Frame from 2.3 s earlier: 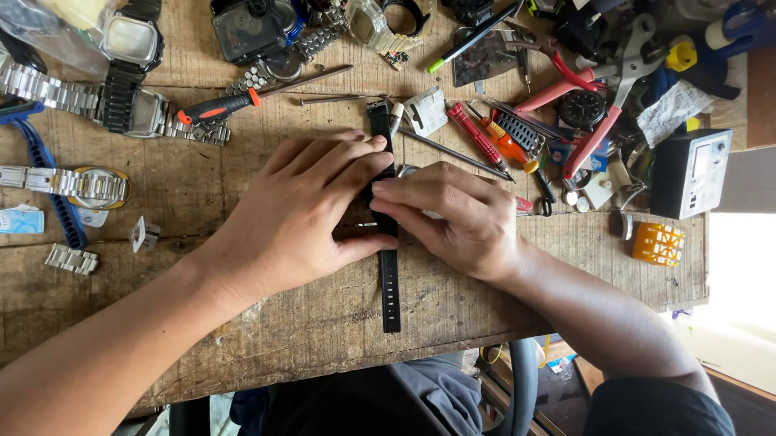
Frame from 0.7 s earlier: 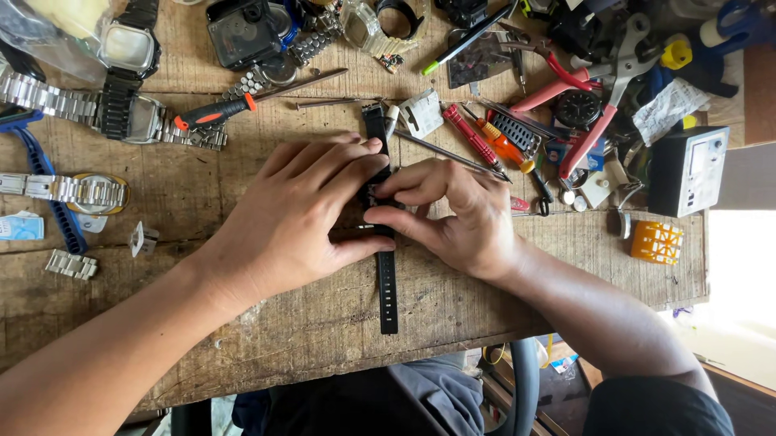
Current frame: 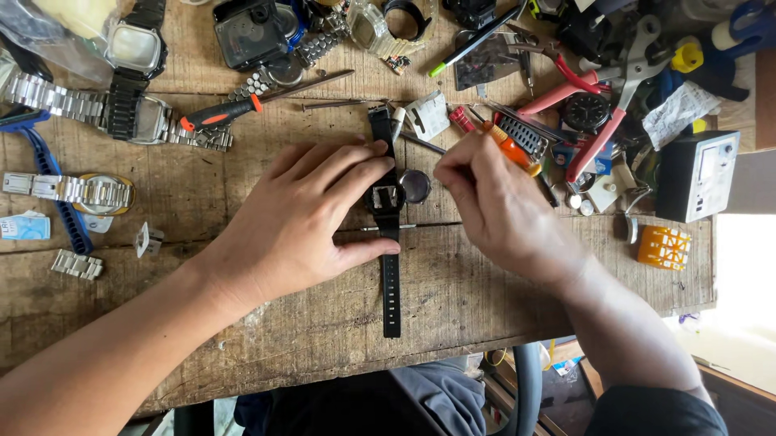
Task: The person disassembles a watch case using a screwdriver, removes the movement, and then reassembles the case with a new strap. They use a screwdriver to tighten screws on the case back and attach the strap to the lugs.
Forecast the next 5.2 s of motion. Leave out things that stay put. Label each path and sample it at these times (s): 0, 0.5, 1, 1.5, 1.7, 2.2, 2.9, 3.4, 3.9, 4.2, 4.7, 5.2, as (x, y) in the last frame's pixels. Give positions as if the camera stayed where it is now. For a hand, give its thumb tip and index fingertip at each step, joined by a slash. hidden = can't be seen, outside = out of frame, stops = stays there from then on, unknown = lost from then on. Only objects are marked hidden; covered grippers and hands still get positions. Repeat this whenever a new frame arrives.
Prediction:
round metal case back: (415, 185) (415, 189) (420, 185) (421, 178) (416, 183) (387, 208) (397, 206) (393, 195) (386, 199) stops
left hand: (400, 251)/(388, 162) (399, 252)/(388, 161) (401, 252)/(389, 160) (406, 253)/(390, 162) (408, 235)/(393, 169) (382, 199)/(371, 198) (391, 211)/(392, 197) (381, 200)/(379, 155) (400, 252)/(385, 162) (396, 252)/(386, 170) (397, 253)/(385, 181) (397, 254)/(386, 184)
right hand: (446, 175)/(450, 172) (409, 216)/(418, 172) (427, 196)/(425, 176) (435, 183)/(437, 180) (436, 181)/(429, 190) (405, 212)/(401, 217) (409, 210)/(403, 208) (413, 197)/(414, 190) (405, 206)/(408, 192) (405, 205)/(408, 193) (402, 209)/(411, 198) (405, 198)/(417, 200)

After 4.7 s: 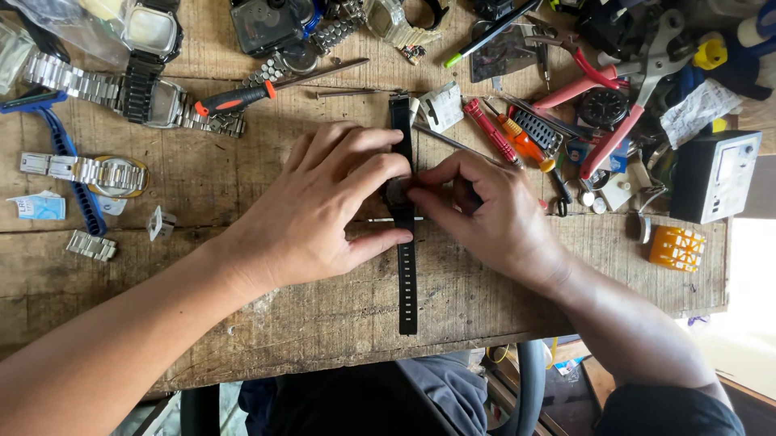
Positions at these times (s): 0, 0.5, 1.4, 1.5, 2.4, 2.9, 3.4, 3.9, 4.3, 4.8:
left hand: (409, 243)/(401, 169) (410, 243)/(401, 172) (407, 241)/(395, 188) (408, 243)/(396, 190) (413, 244)/(401, 183) (411, 242)/(397, 190) stops
right hand: (416, 198)/(425, 188) (419, 188)/(431, 190) (415, 200)/(437, 184) (414, 201)/(438, 186) (464, 182)/(469, 169) (443, 187)/(451, 175) (437, 178)/(442, 164) (426, 180)/(420, 163) stops

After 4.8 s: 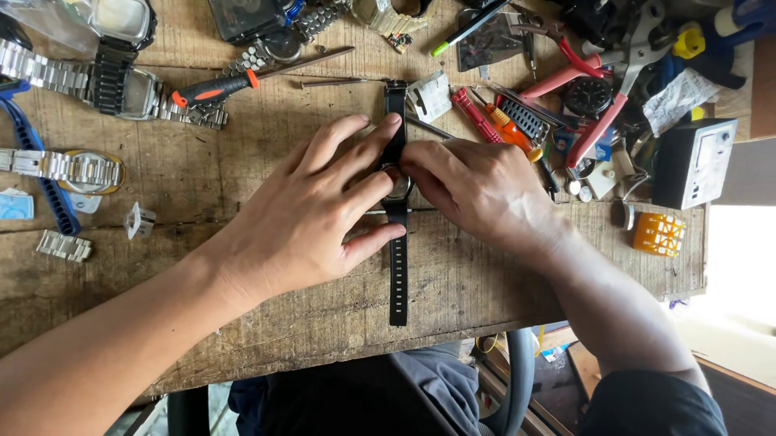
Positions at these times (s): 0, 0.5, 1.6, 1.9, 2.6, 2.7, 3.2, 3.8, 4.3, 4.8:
right hand: (411, 169)/(408, 150) (408, 169)/(410, 154) (416, 166)/(409, 159) (420, 167)/(410, 161) (416, 181)/(408, 164) (420, 180)/(406, 164) (415, 172)/(411, 161) (439, 159)/(421, 152) (461, 129)/(438, 126) (440, 138)/(427, 127)

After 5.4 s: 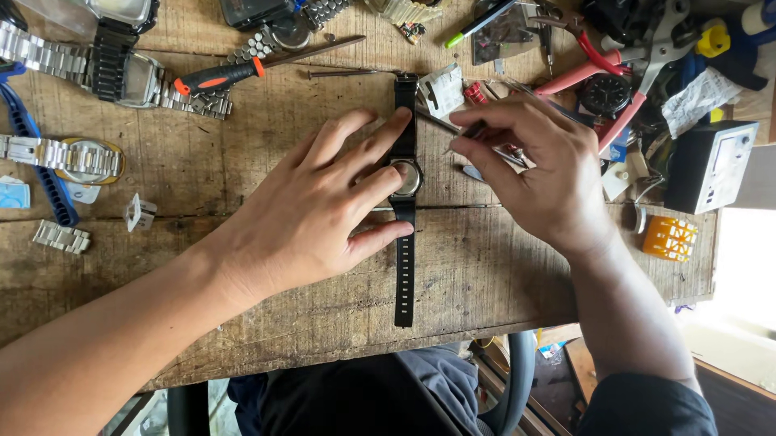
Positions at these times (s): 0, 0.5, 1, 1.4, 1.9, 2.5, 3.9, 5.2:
small black screwdriver: (470, 132) (439, 147) (441, 146) (441, 146) (443, 145) (446, 163) (441, 157) (437, 149)
right hand: (455, 143)/(460, 119) (448, 144)/(433, 136) (449, 144)/(434, 135) (446, 146)/(432, 137) (439, 148)/(437, 133) (410, 159)/(460, 171) (450, 164)/(440, 155) (408, 145)/(426, 137)

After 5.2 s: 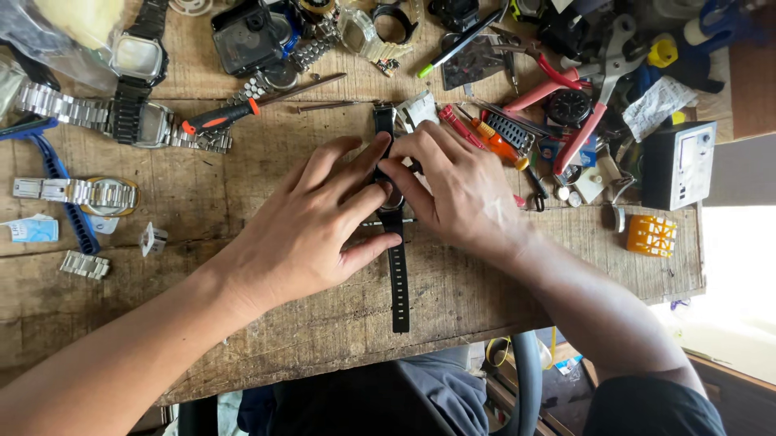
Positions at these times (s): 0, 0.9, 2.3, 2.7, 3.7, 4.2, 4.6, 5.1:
black strap watch: (389, 196) (390, 191) (388, 194) (387, 194) (390, 195) (391, 196) (393, 196) (449, 142)
round metal case back: (392, 195) (391, 189) (390, 193) (388, 193) (391, 194) (391, 196) (393, 194) (447, 140)
small black screwdriver: (410, 165) hidden (420, 161) (413, 158) (424, 165) (439, 188) (431, 192) hidden
left hand: (397, 245)/(378, 193) (398, 245)/(377, 192) (397, 245)/(378, 196) (396, 248)/(379, 195) (397, 245)/(375, 199) (398, 248)/(386, 157) (399, 246)/(394, 147) (405, 233)/(410, 150)
right hand: (384, 163)/(399, 155) (408, 166)/(386, 116) (396, 169)/(432, 162) (406, 167)/(401, 141) (406, 170)/(430, 158) (391, 205)/(419, 173) (382, 209)/(415, 183) (436, 149)/(450, 123)

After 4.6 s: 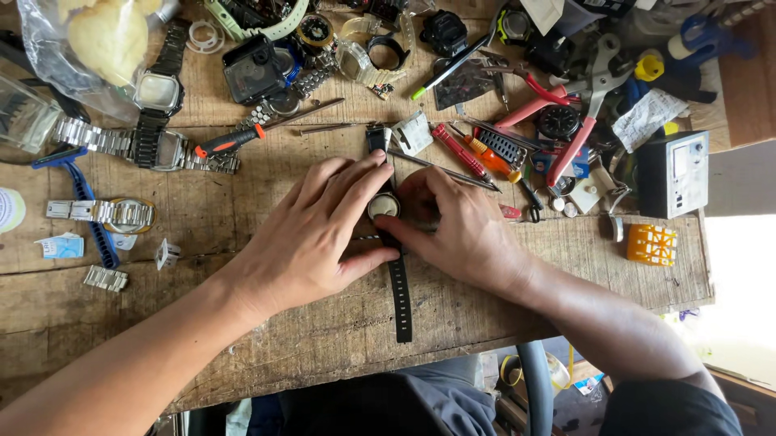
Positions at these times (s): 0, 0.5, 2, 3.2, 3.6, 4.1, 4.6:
black strap watch: (384, 210) (431, 159) hidden (507, 42) stops
round metal case back: (384, 208) (430, 157) hidden (506, 41) stops
small black screwdriver: (424, 206) hidden hidden hidden (447, 235) (469, 167) hidden
gold metal band watch: (356, 62) (356, 62) (376, 89) (390, 192) (371, 193) (351, 211) (365, 221)
left hand: (395, 258)/(386, 165) (400, 245)/(399, 167) (366, 207)/(331, 144) (392, 234)/(378, 175) (370, 212)/(368, 176) (356, 212)/(377, 199) (341, 183)/(355, 176)
right hand: (378, 223)/(410, 198) (426, 166)/(438, 141) (401, 110)/(396, 111) (415, 163)/(403, 149) (421, 176)/(388, 170) (417, 211)/(419, 191) (389, 230)/(388, 229)

